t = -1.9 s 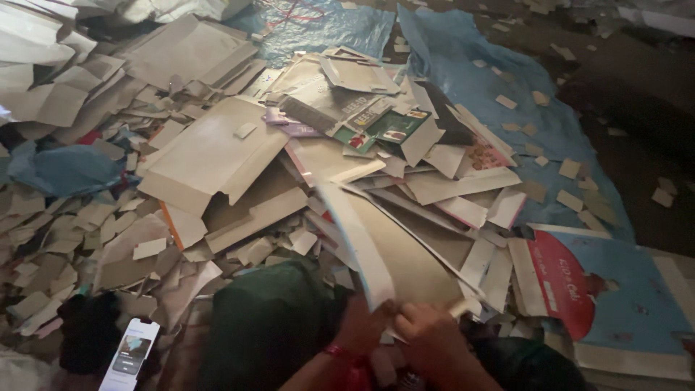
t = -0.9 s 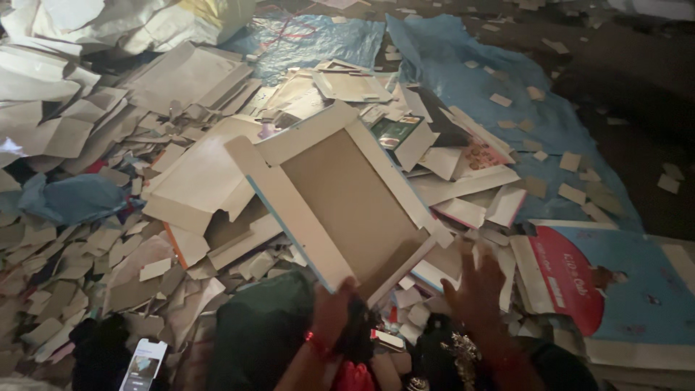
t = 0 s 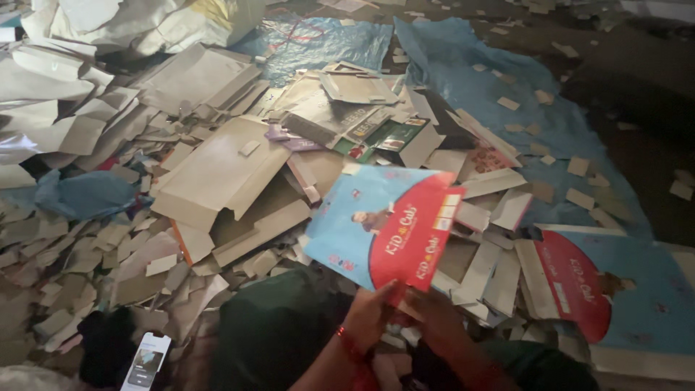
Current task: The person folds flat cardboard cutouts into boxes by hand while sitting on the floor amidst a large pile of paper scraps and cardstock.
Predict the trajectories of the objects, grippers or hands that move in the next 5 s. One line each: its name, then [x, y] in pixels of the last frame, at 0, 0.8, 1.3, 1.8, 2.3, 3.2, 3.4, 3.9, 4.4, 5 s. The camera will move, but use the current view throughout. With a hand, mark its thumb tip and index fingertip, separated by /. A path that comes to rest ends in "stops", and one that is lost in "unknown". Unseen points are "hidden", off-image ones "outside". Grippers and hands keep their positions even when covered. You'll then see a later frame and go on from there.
blue and red Kid Cub carton: [382, 226] [351, 234] [358, 235] [375, 252] [364, 243] [347, 239] [348, 240] [346, 235] [325, 244] [344, 244]
left hand: [390, 283]/[400, 283] [382, 285]/[384, 294] [362, 284]/[366, 281] [349, 300]/[349, 263] [385, 290]/[398, 297] [375, 293]/[382, 302] [378, 292]/[384, 301] [369, 289]/[376, 296] [385, 293]/[395, 295] [382, 296]/[393, 309]
right hand: [416, 291]/[403, 290] [378, 337]/[379, 339] [440, 282]/[438, 278] [446, 274]/[438, 261] [423, 293]/[426, 277] [384, 316]/[384, 300] [397, 309]/[389, 293] [397, 297]/[410, 294] [401, 296]/[397, 302] [392, 302]/[389, 302]

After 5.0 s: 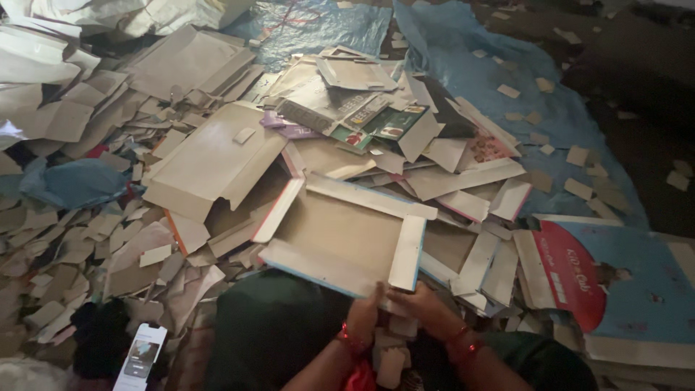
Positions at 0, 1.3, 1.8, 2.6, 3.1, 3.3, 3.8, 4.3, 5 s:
blue and red Kid Cub carton: [343, 234] [373, 223] [350, 233] [413, 239] [411, 269] [405, 271] [412, 261] [408, 216] [409, 237]
left hand: [381, 286]/[393, 299] [397, 303]/[398, 302] [384, 286]/[386, 284] [353, 307]/[362, 293] [340, 279]/[352, 274] [323, 255]/[347, 263] [321, 256]/[309, 244] [365, 278]/[362, 251] [290, 250]/[318, 237]
right hand: [391, 292]/[388, 292] [436, 265]/[429, 269] [387, 293]/[382, 300] [480, 261]/[475, 253] [477, 278]/[461, 273] [493, 279]/[485, 268] [490, 271]/[488, 268] [470, 261]/[466, 254] [502, 282]/[494, 260]

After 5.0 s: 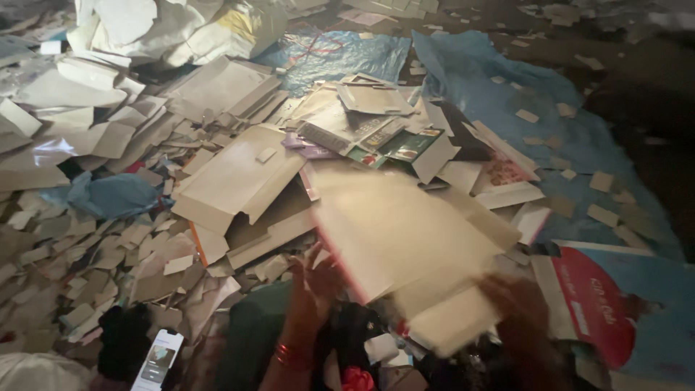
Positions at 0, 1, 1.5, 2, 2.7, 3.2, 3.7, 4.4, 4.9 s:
blue and red Kid Cub carton: [407, 250] [405, 248] [648, 263] [619, 292] [594, 314] stops
blue and red Kid Cub carton: [450, 245] [450, 245] [450, 245] [450, 245] [371, 249] [310, 284] [264, 246] [324, 253] [301, 250]
left hand: [297, 264]/[324, 251] [309, 271]/[328, 269] [326, 273]/[331, 276] [337, 275]/[342, 278] [361, 281]/[365, 284] [339, 277]/[343, 277] [372, 302]/[379, 276] [385, 306]/[384, 297] [371, 295]/[373, 298]
right hand: [505, 300]/[496, 277] [490, 281]/[490, 266] [655, 352]/[661, 350] [629, 305]/[633, 306] [430, 290]/[430, 286] [403, 341]/[402, 330] [431, 310]/[408, 305] [389, 314]/[385, 305] [373, 363]/[372, 351]

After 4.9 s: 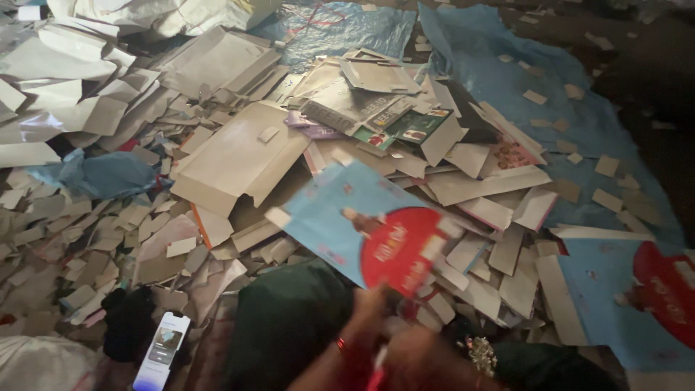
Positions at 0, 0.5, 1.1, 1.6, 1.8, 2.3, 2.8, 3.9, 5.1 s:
blue and red Kid Cub carton: [364, 228] [392, 212] [352, 236] [366, 229] [376, 221] [414, 221] [410, 244] [330, 226] [359, 235]
left hand: [393, 277]/[394, 280] [414, 300]/[426, 309] [399, 286]/[404, 293] [398, 289]/[400, 292] [406, 287]/[408, 292] [342, 244]/[342, 227] [435, 327]/[435, 318] [377, 270]/[378, 273] [398, 287]/[398, 282]
right hand: [399, 343]/[398, 331] [461, 261]/[472, 258] [405, 295]/[403, 297] [401, 329]/[403, 326] [401, 332]/[415, 334] [461, 287]/[451, 278] [472, 262]/[463, 258] [397, 301]/[395, 295] [399, 297]/[396, 301]

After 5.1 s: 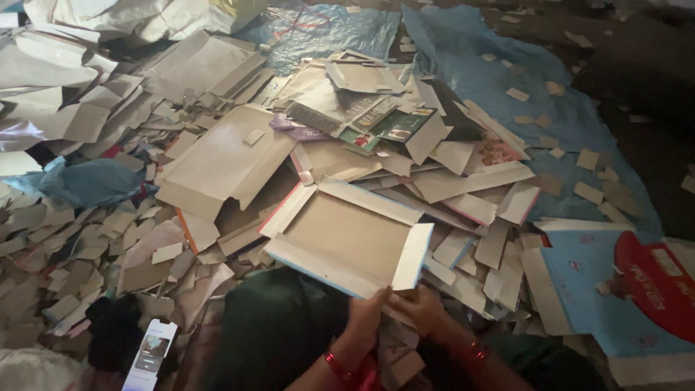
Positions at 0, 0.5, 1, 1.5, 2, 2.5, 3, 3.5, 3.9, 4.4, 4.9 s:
blue and red Kid Cub carton: [347, 237] [347, 230] [460, 245] [428, 267] [424, 265] [421, 208] [459, 170] [390, 265] [396, 255] [548, 172] [627, 287]
left hand: [388, 287]/[388, 282] [396, 293]/[406, 305] [361, 263]/[349, 231] [346, 251]/[359, 256] [340, 254]/[330, 243] [307, 267]/[356, 240] [339, 247]/[315, 234] [303, 250]/[292, 241] [308, 249]/[330, 244] [308, 253]/[335, 254] [331, 255]/[343, 259]
right hand: [389, 298]/[386, 301] [383, 326]/[396, 280] [524, 296]/[515, 288] [517, 282]/[514, 267] [509, 272]/[513, 272] [483, 254]/[482, 238] [510, 256]/[513, 251] [439, 298]/[424, 277] [469, 287]/[455, 263] [583, 259]/[595, 250] [652, 347]/[669, 345]

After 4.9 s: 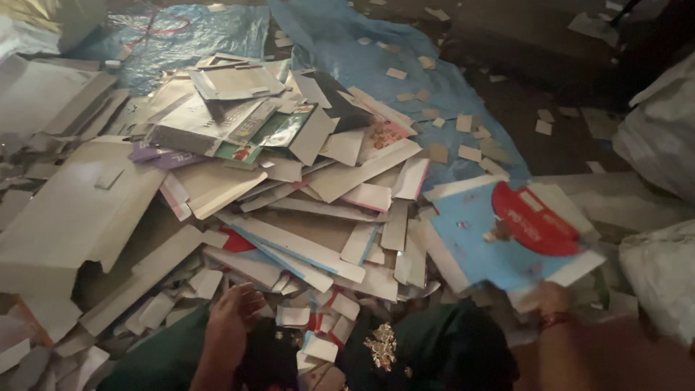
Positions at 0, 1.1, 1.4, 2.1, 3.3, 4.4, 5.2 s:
blue and red Kid Cub carton: [510, 234] [503, 246] stops
plain light blue carton: [304, 241] [311, 235] [303, 267] [226, 253] [241, 261] [261, 249] [309, 241]
left hand: [235, 288]/[251, 287] [284, 290]/[291, 294] [294, 299]/[299, 304] [286, 304]/[294, 313] [291, 296]/[297, 296] [304, 297]/[301, 294] [218, 301]/[226, 273]
right hand: [538, 279]/[550, 273] [344, 269]/[343, 268] [303, 352]/[302, 344] [322, 308]/[326, 305] [318, 310]/[315, 273] [313, 309]/[304, 307] [387, 248]/[376, 250]

